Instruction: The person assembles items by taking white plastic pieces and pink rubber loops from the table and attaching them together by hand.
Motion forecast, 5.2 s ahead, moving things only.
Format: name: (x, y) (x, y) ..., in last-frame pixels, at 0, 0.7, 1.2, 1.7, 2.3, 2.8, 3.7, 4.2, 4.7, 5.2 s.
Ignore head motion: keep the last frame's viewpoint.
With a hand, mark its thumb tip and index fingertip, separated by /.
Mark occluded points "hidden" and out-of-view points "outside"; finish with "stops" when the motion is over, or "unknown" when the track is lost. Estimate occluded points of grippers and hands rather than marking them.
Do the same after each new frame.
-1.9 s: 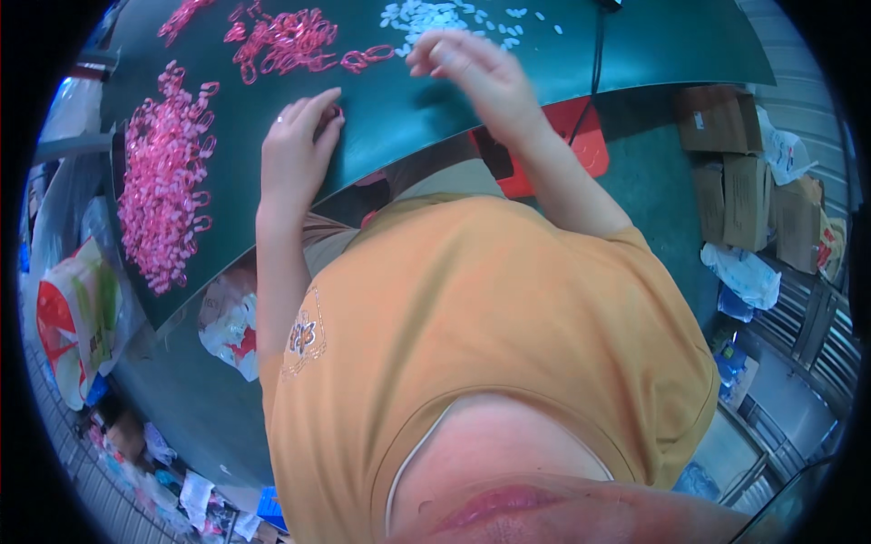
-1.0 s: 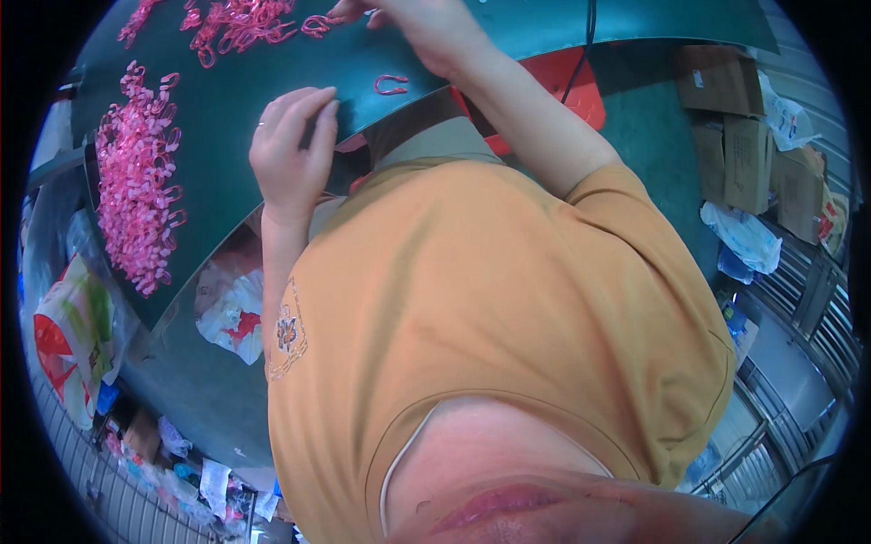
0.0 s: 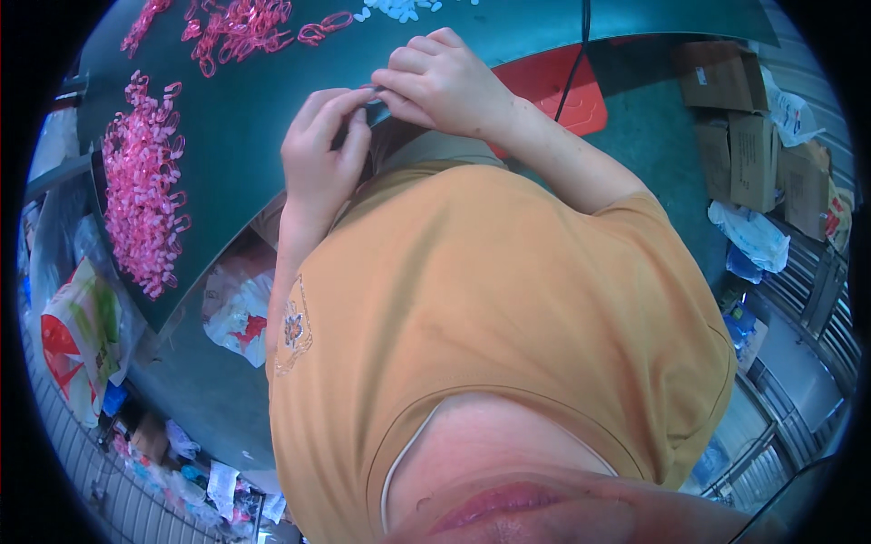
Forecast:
pink plastic loop: (374, 94) (345, 107) (345, 112) (347, 106) (364, 125) (364, 130) (305, 133) stops
small white plastic piece: hidden hidden hidden (250, 154) (250, 154) (240, 158) (333, 99) (333, 100) (339, 102) (339, 109)
left hand: (363, 113)/(369, 95) (327, 111)/(333, 99) (333, 115)/(336, 104) (334, 109)/(337, 99) (355, 132)/(356, 119) (357, 141)/(358, 130) (295, 139)/(299, 128) unknown
right hand: (386, 100)/(385, 88) outside (393, 32)/outside (362, 91)/(351, 70) (252, 128)/(245, 125) (245, 152)/(246, 137) (367, 82)/(366, 75) (341, 97)/(343, 88) (340, 103)/(337, 98) (342, 115)/(338, 108)

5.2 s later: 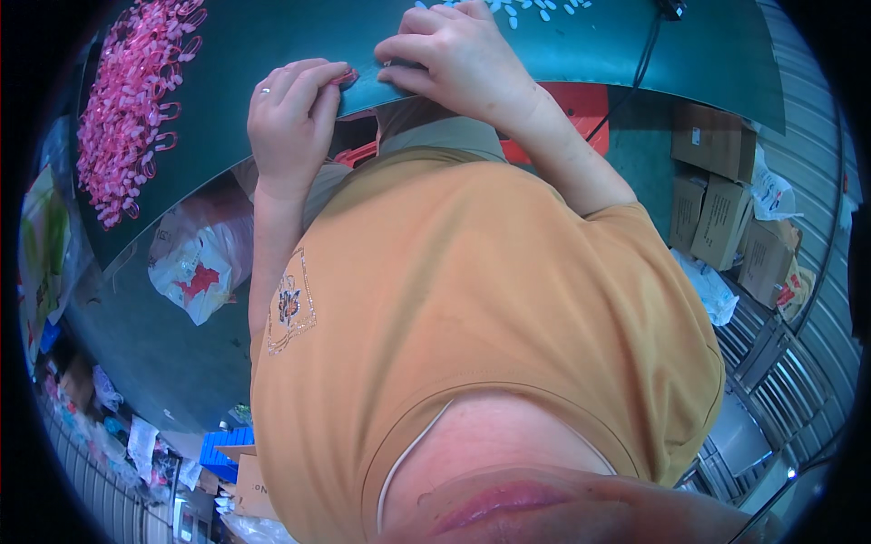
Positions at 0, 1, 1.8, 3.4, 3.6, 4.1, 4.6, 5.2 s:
small white plastic piece: (386, 63) (390, 57) (361, 67) (358, 67) (357, 66) hidden hidden hidden
right hand: (391, 70)/(390, 61) (396, 57)/(398, 51) (370, 64)/(371, 60) (378, 62)/(373, 62) (371, 57)/(367, 57) (368, 73)/(366, 76) (368, 71)/(372, 72) (364, 78)/(363, 73)

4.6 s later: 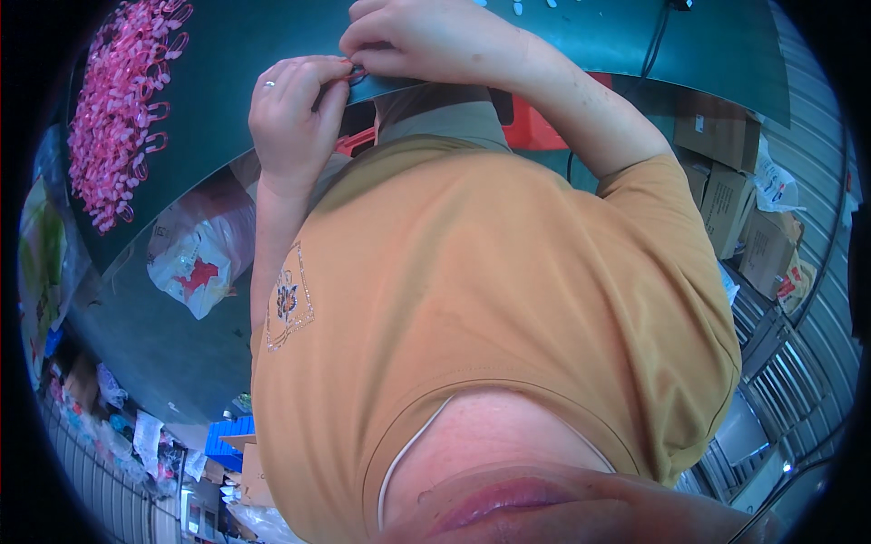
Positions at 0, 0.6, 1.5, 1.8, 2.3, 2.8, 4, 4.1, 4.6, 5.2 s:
pink plastic loop: (355, 75) (354, 72) (347, 68) (350, 69) (346, 67) (341, 74) (351, 73) (350, 70) (177, 72) hidden
small white plastic piece: hidden hidden (347, 59) (347, 59) (348, 60) hidden hidden hidden (183, 70) hidden
small white plastic piece: hidden hidden outside outside (344, 56) hidden hidden hidden hidden hidden
left hand: (342, 74)/(344, 69) (340, 72)/(340, 67) (332, 71)/(336, 66) (334, 72)/(336, 68) (335, 69)/(331, 60) (335, 71)/(332, 59) (340, 73)/(339, 70) (340, 75)/(338, 71) (176, 83)/(178, 65) (260, 47)/(256, 29)
right hand: (363, 60)/(368, 60) (360, 67)/(359, 61) outside outside (359, 63)/(349, 53) (358, 76)/(353, 69) (373, 80)/(365, 71) (374, 79)/(363, 72) outside outside

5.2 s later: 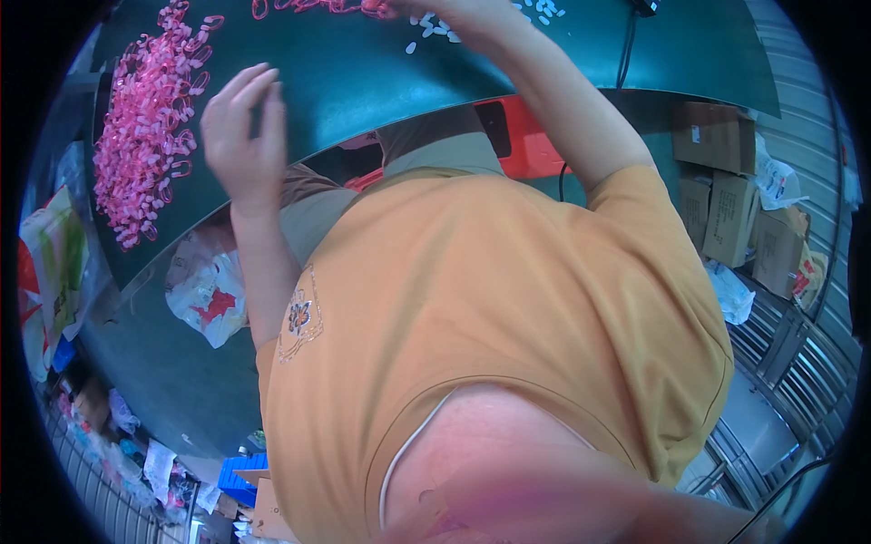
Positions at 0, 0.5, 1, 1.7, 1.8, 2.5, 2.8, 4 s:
pink plastic loop: (380, 10) (354, 100) stops
small white plastic piece: (411, 48) (411, 48) (413, 48) (347, 84) (346, 84) (350, 88) stops
left hand: (275, 86)/(271, 70) (338, 103)/(335, 90) (338, 99)/(340, 86) (339, 100)/(341, 91) stops
right hand: outside (361, 103)/(344, 115) (421, 45)/(429, 40) (354, 80)/(350, 74) (353, 82)/(351, 77) (359, 91)/(358, 88) (360, 83)/(353, 77) (414, 17)/(411, 10)

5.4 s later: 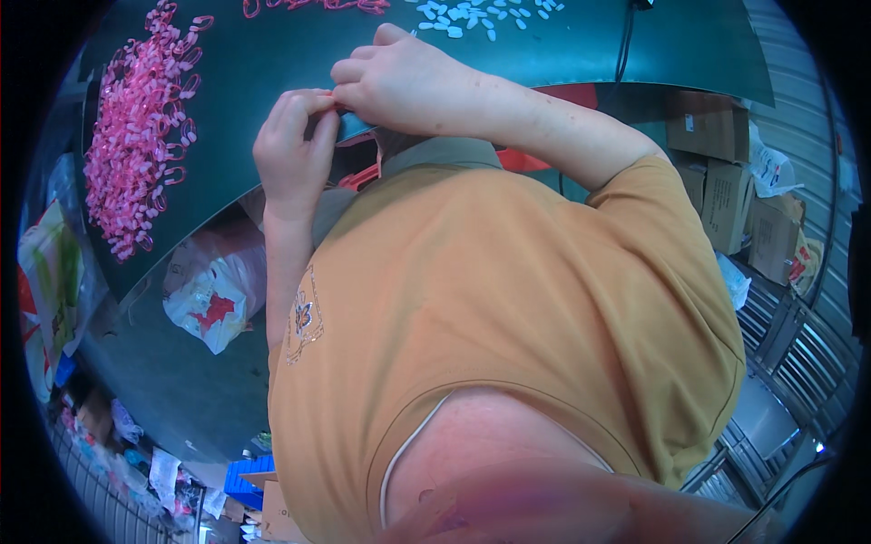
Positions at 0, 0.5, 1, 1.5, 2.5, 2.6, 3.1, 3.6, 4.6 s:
pink plastic loop: (335, 101) (341, 102) (342, 102) (190, 115) hidden hidden hidden hidden hidden
pink plastic loop: hidden hidden hidden hidden hidden outside (339, 79) (346, 85) (350, 83)
small white plastic piece: hidden hidden hidden (414, 34) (414, 34) (414, 34) (411, 38) (401, 45) (344, 69)
left hand: (329, 106)/(327, 100) (331, 106)/(329, 100) (330, 105)/(330, 100) (182, 118)/(178, 101) outside outside (326, 78)/(328, 65) (334, 83)/(337, 73) (334, 89)/(339, 78)
right hand: (360, 109)/(354, 106) (356, 103)/(342, 96) (355, 110)/(348, 100) outside outside outside (416, 33)/(431, 31) (405, 42)/(410, 32) (352, 66)/(340, 61)

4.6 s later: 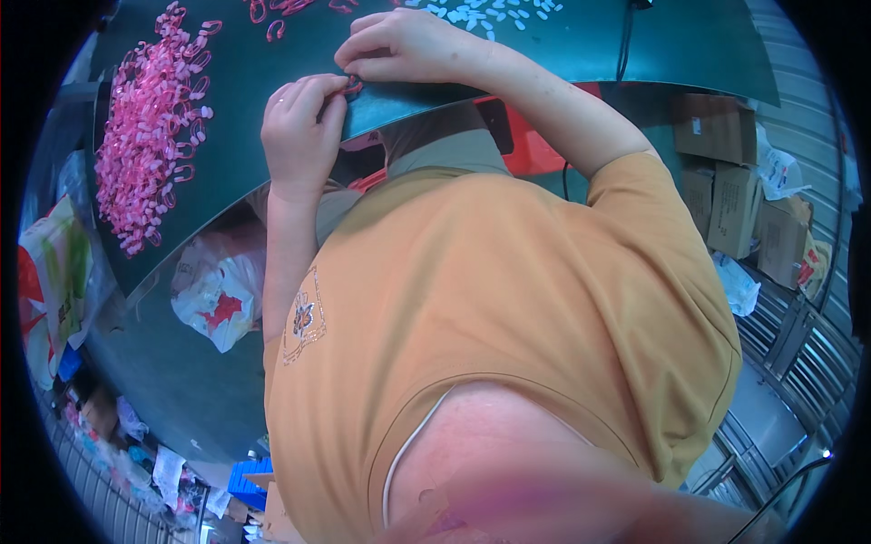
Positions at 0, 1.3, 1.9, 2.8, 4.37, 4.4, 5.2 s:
right hand: (355, 70)/(343, 65) (350, 76)/(339, 72) (354, 79)/(345, 75) (356, 89)/(360, 89) (381, 69)/(377, 64) (380, 72)/(375, 66) (371, 73)/(360, 72)

